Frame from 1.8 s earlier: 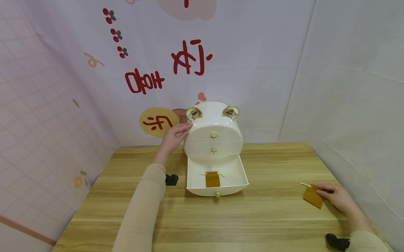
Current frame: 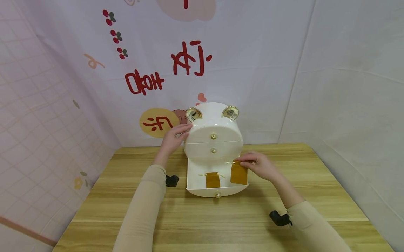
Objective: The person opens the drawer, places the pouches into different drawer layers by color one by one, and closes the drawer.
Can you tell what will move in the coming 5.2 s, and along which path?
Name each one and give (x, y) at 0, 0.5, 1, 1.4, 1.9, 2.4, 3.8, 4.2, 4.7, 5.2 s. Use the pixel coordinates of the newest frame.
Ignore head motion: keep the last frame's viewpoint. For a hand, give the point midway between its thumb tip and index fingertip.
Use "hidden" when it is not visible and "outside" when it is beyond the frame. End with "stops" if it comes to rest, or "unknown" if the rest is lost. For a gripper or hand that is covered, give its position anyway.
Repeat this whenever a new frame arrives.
mustard yellow drawstring pouch: (239, 173) (231, 170) (226, 176) stops
white drawer with gold knob: (217, 181) (217, 181) (217, 181) (217, 181) (217, 181) (217, 181) (217, 180) (217, 177) (217, 173) (214, 166)
right hand: (239, 163) (231, 160) (229, 161) (232, 165) (233, 179) (227, 195) (219, 196) (219, 192) (218, 186) (215, 174)

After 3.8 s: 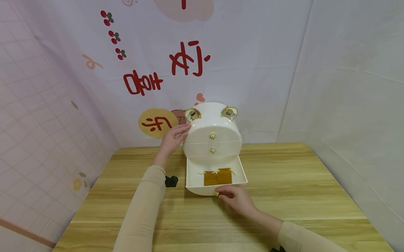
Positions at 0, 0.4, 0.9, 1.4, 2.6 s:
white drawer with gold knob: (216, 180) (217, 177) (216, 172) (213, 166) (212, 162)
right hand: (218, 195) (218, 191) (217, 186) (214, 173) (213, 165)

